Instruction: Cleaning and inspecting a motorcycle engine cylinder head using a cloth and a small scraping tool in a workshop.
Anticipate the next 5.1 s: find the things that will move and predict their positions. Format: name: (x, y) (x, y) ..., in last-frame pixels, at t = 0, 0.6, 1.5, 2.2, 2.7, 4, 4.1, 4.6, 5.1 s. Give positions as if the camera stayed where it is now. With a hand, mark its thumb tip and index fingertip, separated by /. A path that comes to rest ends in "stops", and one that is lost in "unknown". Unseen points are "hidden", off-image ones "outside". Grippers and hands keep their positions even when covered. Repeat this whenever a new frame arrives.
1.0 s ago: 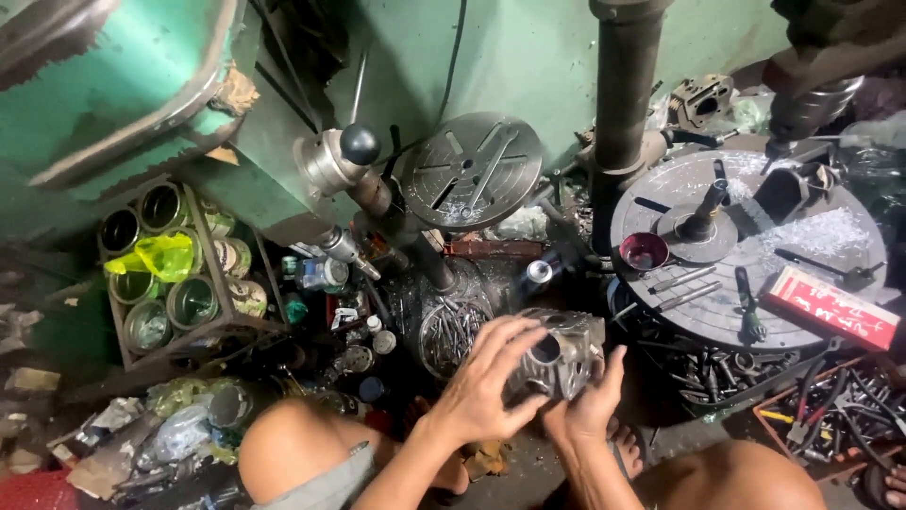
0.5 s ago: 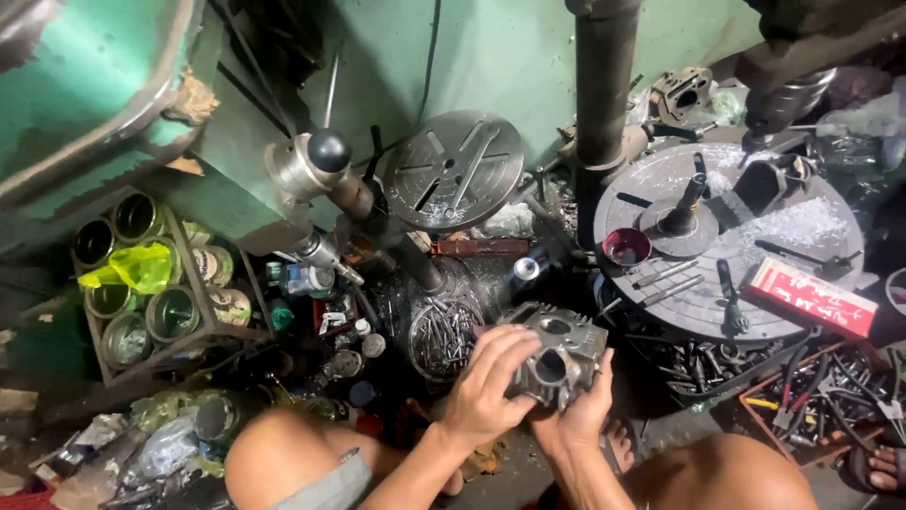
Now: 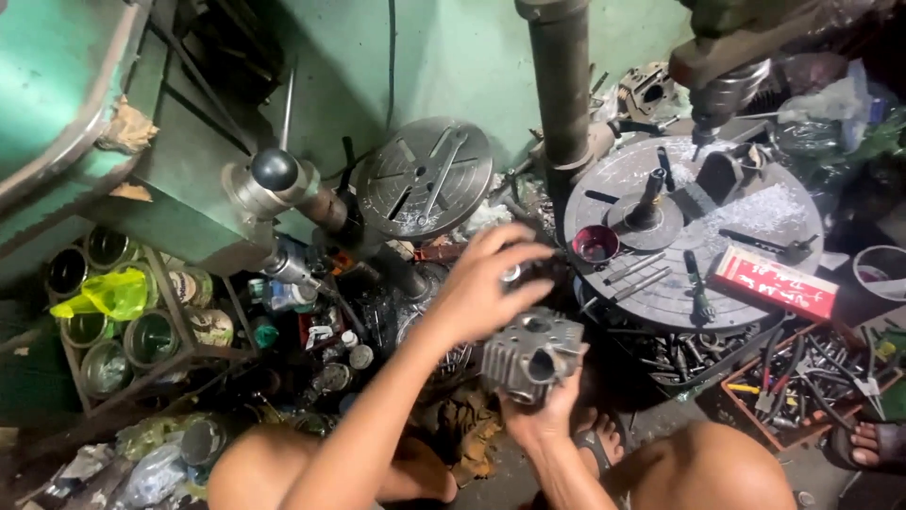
finned metal motorcycle cylinder head: (531, 357) (496, 379) (505, 376) (489, 388) (482, 389) (353, 353) (341, 359) (314, 334) (310, 326)
left hand: (550, 291)/(553, 256) (607, 270)/(608, 248) (500, 343)/(512, 328) (434, 392)/(464, 351) (422, 369)/(452, 335) (331, 338)/(351, 344) (302, 333)/(328, 336) (280, 295)/(314, 305) (288, 284)/(321, 294)
right hand: (574, 350)/(524, 332) (544, 356)/(502, 352) (546, 356)/(505, 352) (520, 369)/(487, 368) (511, 372)/(483, 370) (336, 367)/(351, 318) (307, 339)/(334, 305) (282, 299)/(310, 293) (280, 306)/(303, 291)

